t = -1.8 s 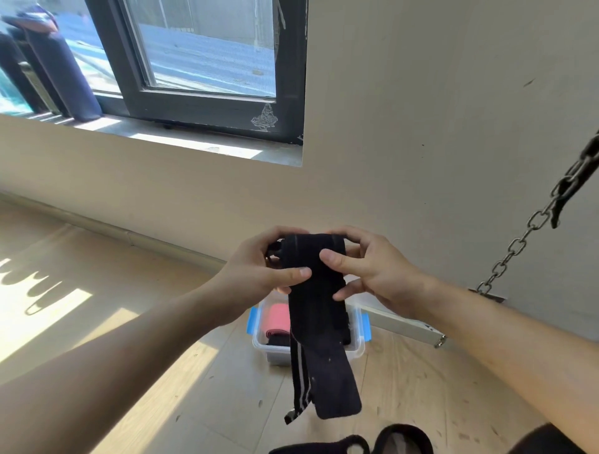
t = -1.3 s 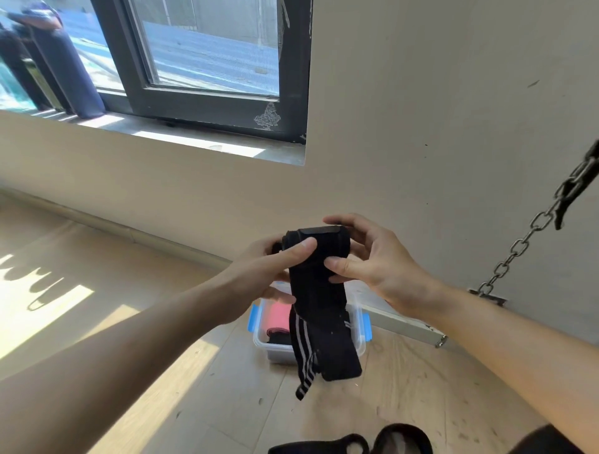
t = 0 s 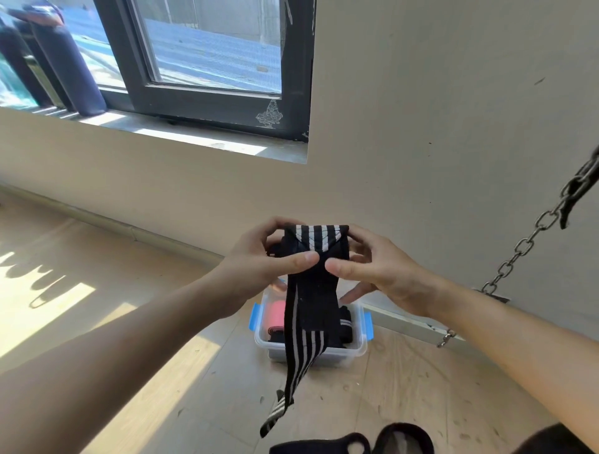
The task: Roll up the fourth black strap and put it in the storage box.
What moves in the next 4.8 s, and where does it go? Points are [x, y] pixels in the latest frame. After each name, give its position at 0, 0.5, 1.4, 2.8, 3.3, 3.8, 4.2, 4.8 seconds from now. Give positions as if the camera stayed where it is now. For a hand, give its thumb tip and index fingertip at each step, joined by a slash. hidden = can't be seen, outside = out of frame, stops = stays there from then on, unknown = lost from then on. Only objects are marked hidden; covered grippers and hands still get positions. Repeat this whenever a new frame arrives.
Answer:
black wrap with white stripes: [314, 281] [319, 274] [318, 266] [323, 262] [318, 257] [323, 258] [317, 247] [325, 268]
left hand: [320, 261]/[309, 234] [319, 267]/[323, 243] [328, 275]/[312, 225] [322, 268]/[318, 247] [316, 276]/[307, 227] [314, 243]/[328, 258] [310, 254]/[310, 229] [316, 266]/[323, 262]
right hand: [326, 264]/[319, 233] [333, 257]/[323, 235] [329, 252]/[317, 239] [338, 268]/[331, 228] [333, 244]/[317, 244] [338, 275]/[335, 227] [342, 240]/[319, 246] [344, 280]/[331, 243]

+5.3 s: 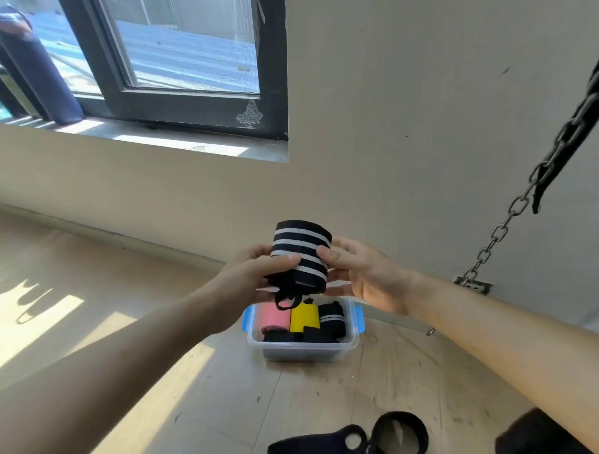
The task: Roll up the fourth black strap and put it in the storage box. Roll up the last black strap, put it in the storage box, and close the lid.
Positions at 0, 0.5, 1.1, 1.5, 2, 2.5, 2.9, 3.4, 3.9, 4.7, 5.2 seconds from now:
black wrap with white stripes: [300, 256] [304, 270] [292, 299] [288, 307] [290, 309] [290, 309] [290, 309] [290, 309] [290, 309] [290, 309] hidden
black strap with thumb loop: [311, 443] [311, 443] [311, 443] [311, 443] [311, 443] outside outside outside [289, 440] [294, 400] [298, 335]
black strap with thumb loop: [398, 432] [398, 432] [398, 432] [398, 432] [398, 432] [386, 445] [383, 414] [381, 423] [378, 430] [345, 396] [363, 346]
left hand: [297, 264]/[297, 257] [302, 272]/[294, 268] [287, 308]/[284, 291] [283, 327]/[281, 298] [287, 346]/[293, 333] outside/[295, 428] [289, 431]/[290, 434] outside [271, 437]/[271, 422] [292, 374]/[295, 376] [283, 332]/[286, 333]
right hand: [315, 252]/[306, 251] [308, 272]/[313, 264] [296, 300]/[305, 296] [303, 317]/[295, 300] [321, 344]/[314, 334] [376, 434]/[372, 423] [362, 383]/[368, 384] [362, 399]/[340, 383] [332, 421]/[324, 402] [317, 356]/[319, 367] [332, 289]/[342, 308]

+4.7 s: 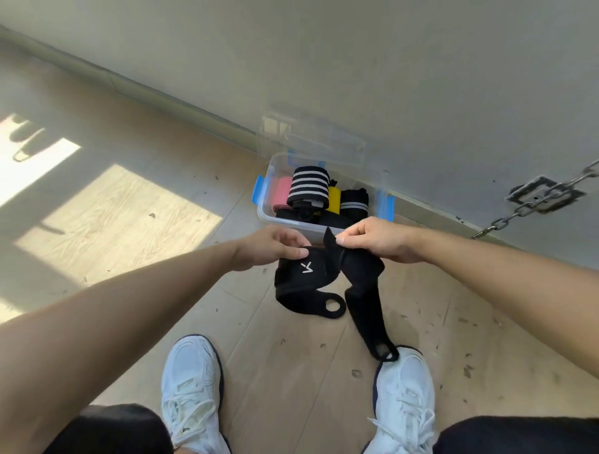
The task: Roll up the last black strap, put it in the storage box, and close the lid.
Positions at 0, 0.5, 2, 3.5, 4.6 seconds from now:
black strap with thumb loop: [303, 278] [326, 209] [281, 179] [275, 205] [321, 170]
black strap with thumb loop: [363, 286] [414, 233] [296, 179] [380, 226] [295, 220]
left hand: [305, 253]/[308, 256] [306, 200]/[309, 205] [287, 156]/[307, 147] [333, 191]/[317, 184] [315, 157]/[339, 133]
right hand: [337, 240]/[336, 252] [389, 151]/[394, 183] [350, 126]/[333, 136] [337, 188]/[343, 176] [343, 155]/[357, 131]

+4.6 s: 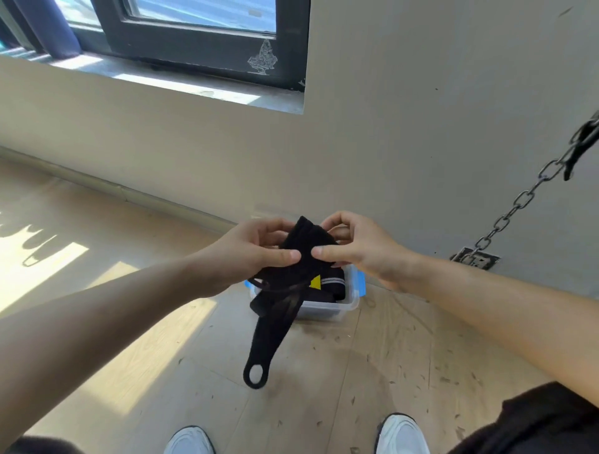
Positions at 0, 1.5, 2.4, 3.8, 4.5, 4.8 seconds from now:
black strap with thumb loop: [298, 264] [293, 242] [315, 247] [295, 239] [328, 232] [312, 233]
black strap with thumb loop: [284, 300] [293, 260] [320, 269] [282, 270] [348, 268] [309, 259]
left hand: [293, 256]/[307, 240] [291, 181]/[295, 170] [313, 193]/[319, 187] [310, 194]/[312, 189] [319, 186]/[322, 197] [317, 187]/[318, 189]
right hand: [311, 254]/[319, 236] [309, 189]/[304, 170] [331, 201]/[320, 189] [326, 194]/[317, 186] [329, 193]/[324, 182] [330, 195]/[329, 177]

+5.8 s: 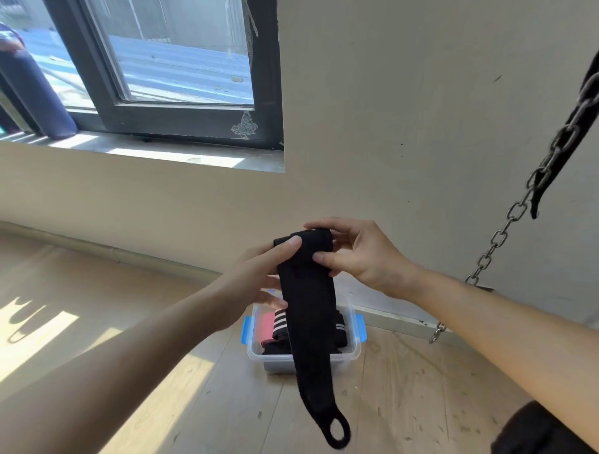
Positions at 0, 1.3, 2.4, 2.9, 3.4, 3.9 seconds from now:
black strap with thumb loop: [306, 281] [301, 277] [299, 273] [297, 259] [297, 258] [289, 263]
black strap with thumb loop: [311, 323] [308, 315] [307, 316] [298, 297] [302, 305] [293, 297]
left hand: [299, 240]/[313, 252] [296, 252]/[305, 252] [295, 265]/[300, 246] [298, 263]/[296, 247] [300, 281]/[294, 244] [294, 258]/[292, 253]
right hand: [316, 256]/[305, 229] [310, 252]/[304, 237] [308, 253]/[299, 239] [308, 274]/[298, 242] [307, 251]/[298, 250] [301, 284]/[297, 239]

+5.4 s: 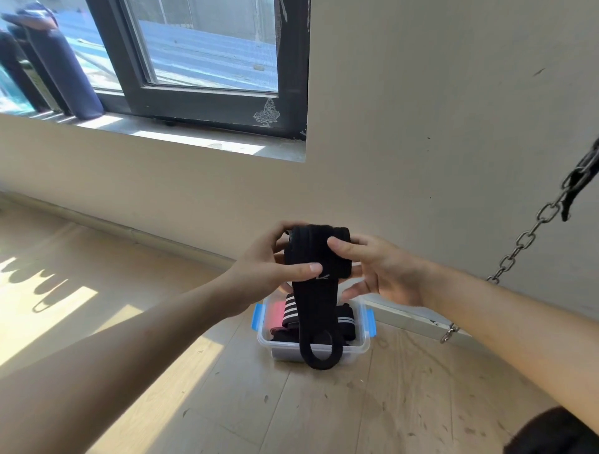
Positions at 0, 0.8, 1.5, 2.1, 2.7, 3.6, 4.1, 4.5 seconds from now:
black strap with thumb loop: [317, 251] [312, 251] [319, 272] [331, 311] [327, 313] [333, 322] stops
black strap with thumb loop: [317, 267] [313, 257] [319, 274] [331, 313] [328, 314] [334, 324] stops
clear plastic box lid: hidden hidden hidden [295, 268] [295, 268] [292, 268] [294, 282] [301, 292]
left hand: [320, 271]/[313, 231] [313, 259]/[306, 234] [317, 260]/[299, 260] [305, 335]/[302, 322] [290, 344]/[292, 338] [281, 334]/[264, 312] [278, 351]/[262, 330] [240, 318]/[242, 313]
right hand: [329, 240]/[314, 248] [328, 244]/[309, 252] [330, 270]/[332, 261] [327, 312]/[342, 296] [328, 327]/[331, 302] [317, 279]/[323, 261] [324, 279]/[323, 275] [347, 303]/[342, 291]

